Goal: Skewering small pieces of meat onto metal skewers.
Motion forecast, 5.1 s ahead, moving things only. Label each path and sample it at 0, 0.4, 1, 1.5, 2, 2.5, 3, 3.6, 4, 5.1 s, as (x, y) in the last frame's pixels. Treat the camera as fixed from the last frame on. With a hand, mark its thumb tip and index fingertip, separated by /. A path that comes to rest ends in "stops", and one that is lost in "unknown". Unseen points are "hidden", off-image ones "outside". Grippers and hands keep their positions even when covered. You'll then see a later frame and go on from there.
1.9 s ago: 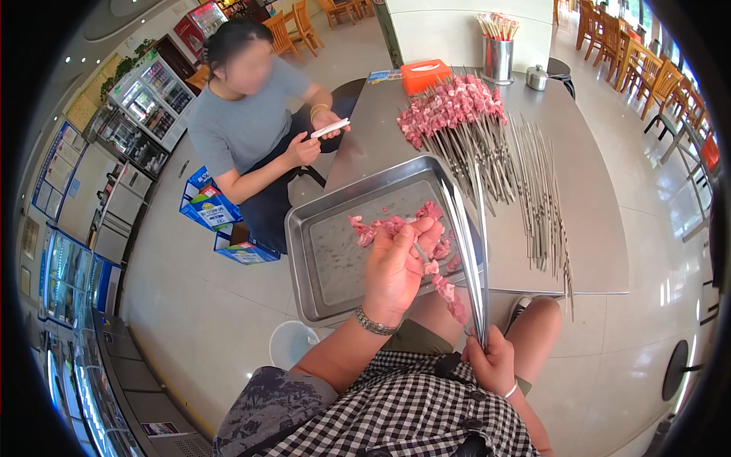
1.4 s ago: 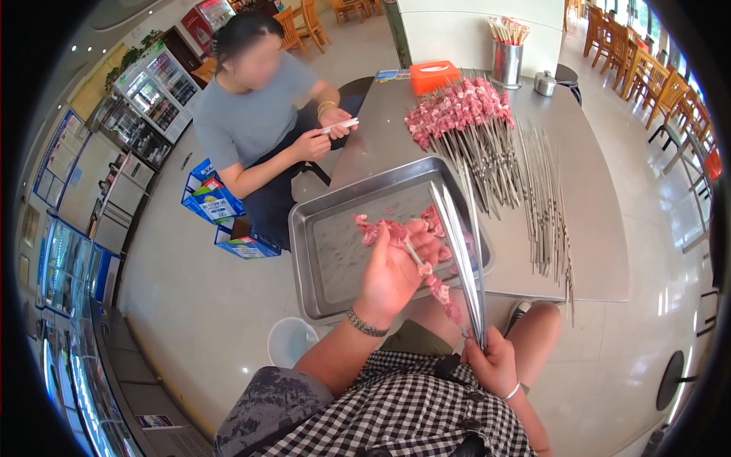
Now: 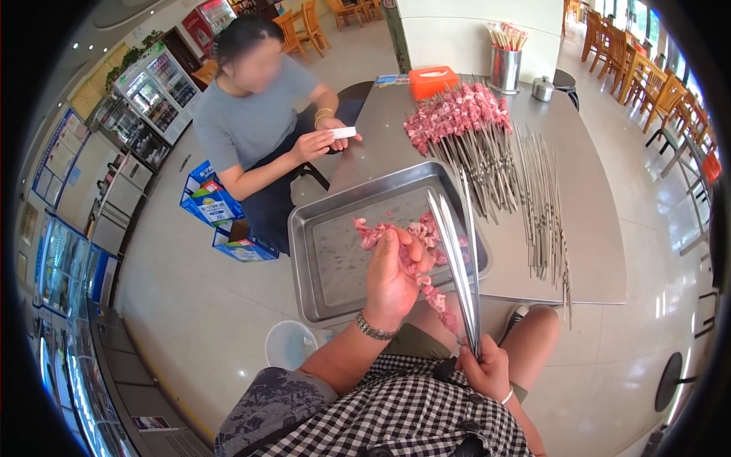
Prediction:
bunch of metal skewers: (463, 276) (462, 276) (461, 278) (463, 276) (462, 278) (464, 275) (470, 268) (462, 259) (469, 259) (470, 284)
metal skewer with meat: (435, 297) (435, 298) (432, 299) (435, 297) (433, 298) (436, 296) (445, 291) (439, 277) (439, 276) (417, 273)
small piece of raw meat: (403, 251) (412, 265) (401, 259) (409, 261) (407, 266) (418, 269) (435, 270) hidden hidden hidden
left hand: (387, 231)/(407, 243) (393, 243)/(418, 256) (379, 230)/(399, 240) (386, 237)/(409, 245) (390, 237)/(408, 258) (399, 240)/(424, 263) (423, 255)/(446, 263) (442, 265)/(456, 264) (437, 251)/(447, 270) (357, 207)/(389, 215)
right hand: (463, 350)/(463, 346) (462, 349)/(462, 344) (462, 350)/(461, 347) (465, 349)/(464, 345) (462, 352)/(462, 347) (462, 349)/(462, 344) (465, 344)/(464, 341) (456, 334)/(456, 334) (458, 333)/(459, 332) (465, 350)/(460, 345)

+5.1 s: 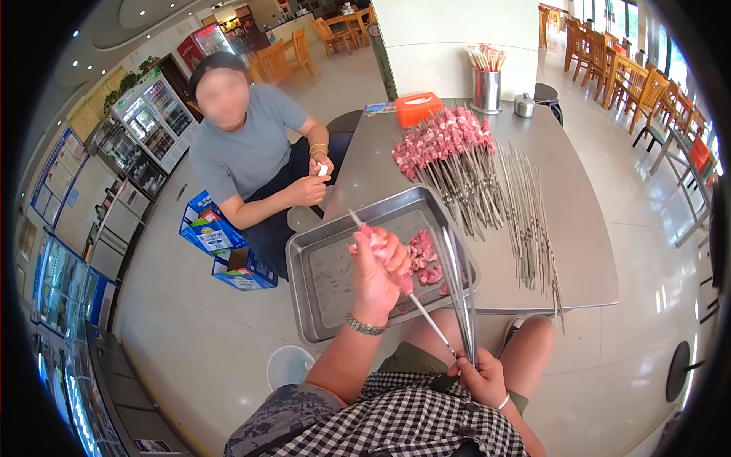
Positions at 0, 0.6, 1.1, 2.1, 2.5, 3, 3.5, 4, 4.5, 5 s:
bunch of metal skewers: (460, 299) (533, 220) (503, 157) (525, 302) (471, 300) (456, 303) (457, 301) (461, 302) (457, 304) (455, 303)
metal skewer with meat: (408, 291) (488, 202) (485, 163) hidden hidden hidden hidden hidden hidden hidden
single metal skewer: hidden hidden hidden (491, 297) (440, 304) (423, 312) stops
fatty piece of raw meat: hidden hidden (350, 248) (353, 248) (362, 241) (339, 233) (359, 236) (376, 249) (371, 244) (378, 247)
left hand: (349, 233)/(379, 239) (346, 254)/(364, 246) (332, 265)/(346, 261) (348, 251)/(350, 248) (356, 244)/(365, 239) (332, 228)/(344, 222) (366, 248)/(369, 222) (374, 252)/(382, 227) (366, 246)/(380, 230) (373, 249)/(384, 230)
right hand: (460, 362)/(455, 358) (516, 269)/(512, 269) (497, 199)/(498, 200) (498, 358)/(502, 352) (471, 361)/(469, 354) (464, 370)/(460, 357) (466, 366)/(463, 354) stops

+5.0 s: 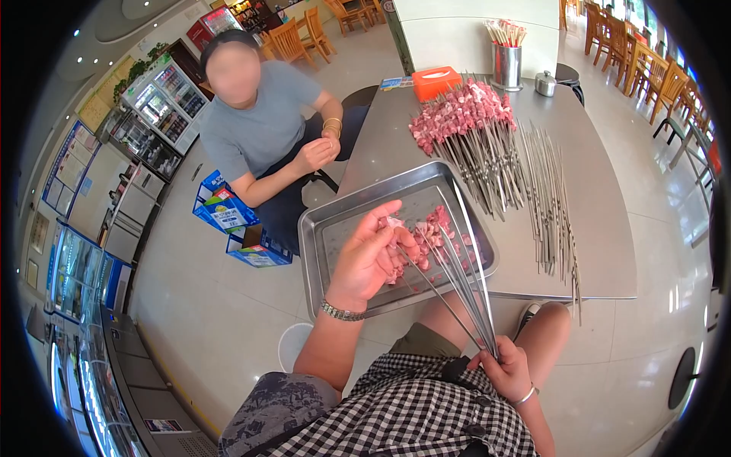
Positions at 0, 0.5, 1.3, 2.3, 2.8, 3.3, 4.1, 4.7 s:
bunch of metal skewers: (472, 286) (471, 286) (476, 269) (466, 282) (474, 275) (480, 275) (459, 280) (456, 283)
single metal skewer: (439, 295) (436, 293) (444, 281) (435, 294) (446, 289) (452, 287) (432, 292) (432, 296)
fatty piece of raw meat: (392, 223) (392, 222) (406, 218) (388, 220) (429, 253) (435, 255) (412, 261) (409, 268)
left hand: (386, 225)/(398, 205) (395, 231)/(385, 200) (391, 245)/(412, 231) (388, 227)/(405, 246) (417, 241)/(439, 253) (409, 237)/(434, 234) (379, 226)/(393, 225) (378, 220)/(397, 232)
right hand: (482, 354)/(480, 343) (476, 355)/(474, 345) (474, 346)/(472, 334) (466, 356)/(466, 345) (468, 351)/(469, 341) (473, 349)/(473, 339) (464, 354)/(464, 344) (467, 357)/(468, 347)

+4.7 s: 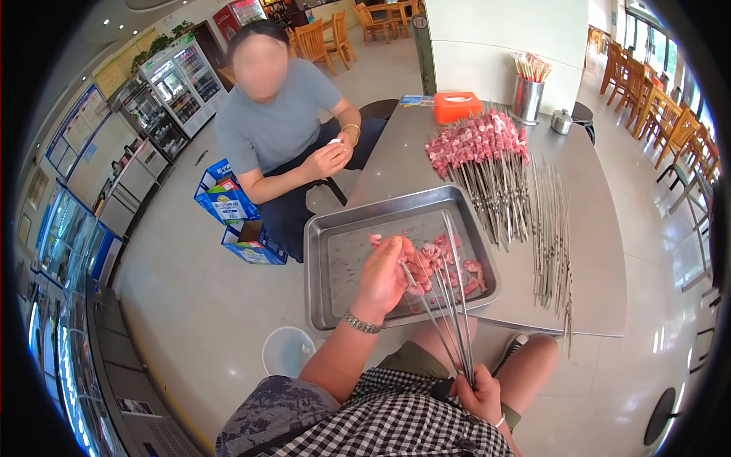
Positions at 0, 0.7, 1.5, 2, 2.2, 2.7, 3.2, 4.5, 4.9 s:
bunch of metal skewers: (456, 306) (460, 308) (441, 301) (410, 288) (449, 287) (519, 303) (512, 308) (472, 304) (473, 305)
single metal skewer: (432, 316) (437, 319) (420, 317) (395, 311) (431, 309) (495, 315) (489, 319) (445, 314) (447, 317)
fatty piece of raw meat: (416, 288) (421, 288) (401, 283) (376, 281) (422, 281) (491, 284) (483, 289) (439, 304) (441, 305)
small piece of raw meat: hidden hidden hidden hidden hidden (424, 248) (414, 227) (419, 238) (425, 243)
left hand: (392, 237)/(408, 251) (403, 245)/(419, 261) (372, 245)/(391, 239) (354, 246)/(372, 249) (401, 251)/(421, 254) (418, 245)/(425, 238) (417, 232)/(418, 228) (419, 237)/(435, 243) (420, 241)/(438, 238)
right hand: (458, 379)/(460, 369) (458, 378)/(460, 371) (449, 371)/(448, 360) (429, 367)/(428, 355) (451, 357)/(449, 346) (497, 364)/(498, 354) (492, 369)/(493, 360) (464, 376)/(465, 366) (465, 375)/(465, 366)

